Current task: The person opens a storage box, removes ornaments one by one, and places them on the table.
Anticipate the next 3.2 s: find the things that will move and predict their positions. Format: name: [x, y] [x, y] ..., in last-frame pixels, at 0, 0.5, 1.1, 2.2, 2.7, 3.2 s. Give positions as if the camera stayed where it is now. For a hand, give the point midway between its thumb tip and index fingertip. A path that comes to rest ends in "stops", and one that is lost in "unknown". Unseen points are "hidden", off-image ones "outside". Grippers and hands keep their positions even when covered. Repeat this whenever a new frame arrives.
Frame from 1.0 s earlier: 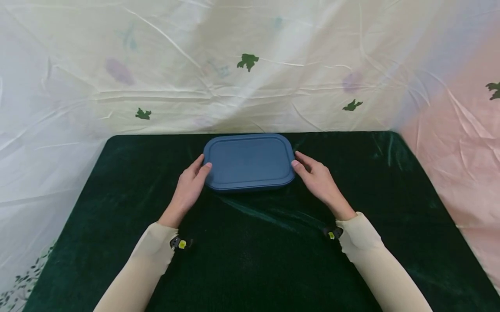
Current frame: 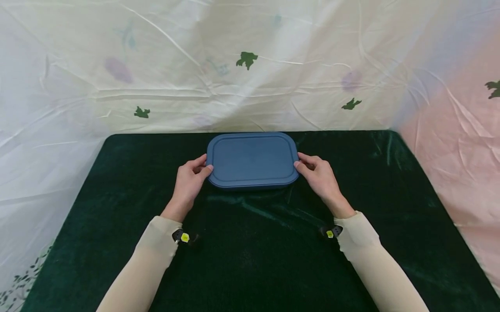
blue box lid: [252, 159] [253, 158] [253, 157] [253, 154] [261, 155] [278, 156]
left hand: [210, 159] [210, 158] [209, 157] [205, 153] [214, 156] [229, 158]
right hand: [297, 157] [297, 157] [297, 157] [300, 155] [312, 157] [328, 158]

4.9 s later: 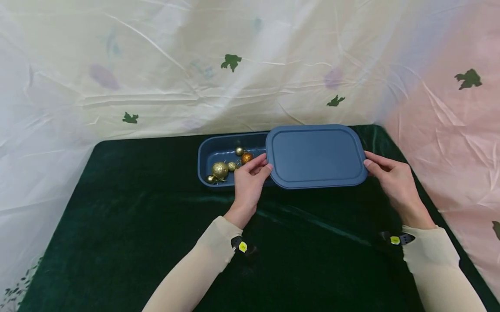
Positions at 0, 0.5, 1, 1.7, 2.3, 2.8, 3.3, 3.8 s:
blue box lid: [316, 155] [329, 156] [339, 158] [344, 166] [341, 172] [337, 173] stops
left hand: [270, 159] [283, 160] [294, 163] [304, 177] [305, 184] [307, 187] [309, 189] [313, 187]
right hand: [366, 157] [380, 157] [389, 160] [392, 168] [387, 174] [381, 174] [379, 174] [382, 168]

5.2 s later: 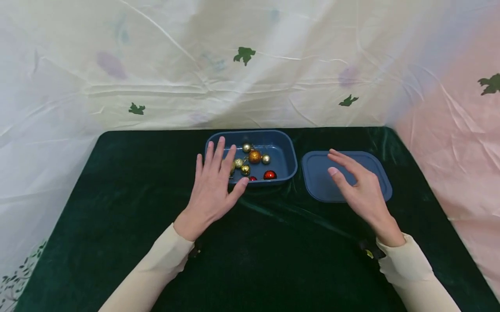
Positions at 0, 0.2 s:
right hand: [330, 163] [315, 164]

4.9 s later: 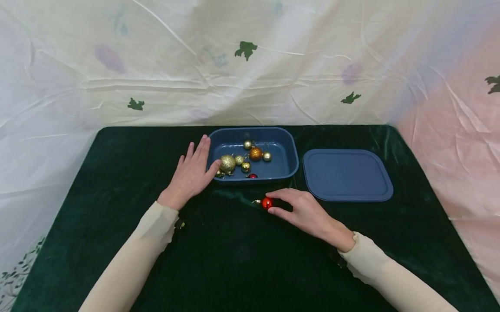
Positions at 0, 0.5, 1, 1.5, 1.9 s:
right hand: [269, 204] [266, 208] [269, 204] [274, 179] [270, 164]

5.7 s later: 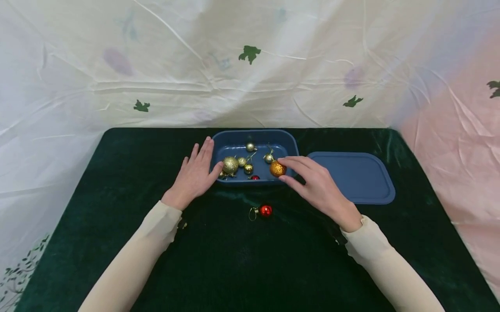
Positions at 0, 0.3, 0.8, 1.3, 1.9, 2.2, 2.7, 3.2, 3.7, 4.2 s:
orange glitter ball ornament: [278, 168] [281, 177] [286, 194] [285, 204] [280, 209] stops
right hand: [280, 172] [283, 181] [289, 198] [288, 207] [281, 211] [282, 211] [282, 210] [283, 194] [280, 174] [272, 160]

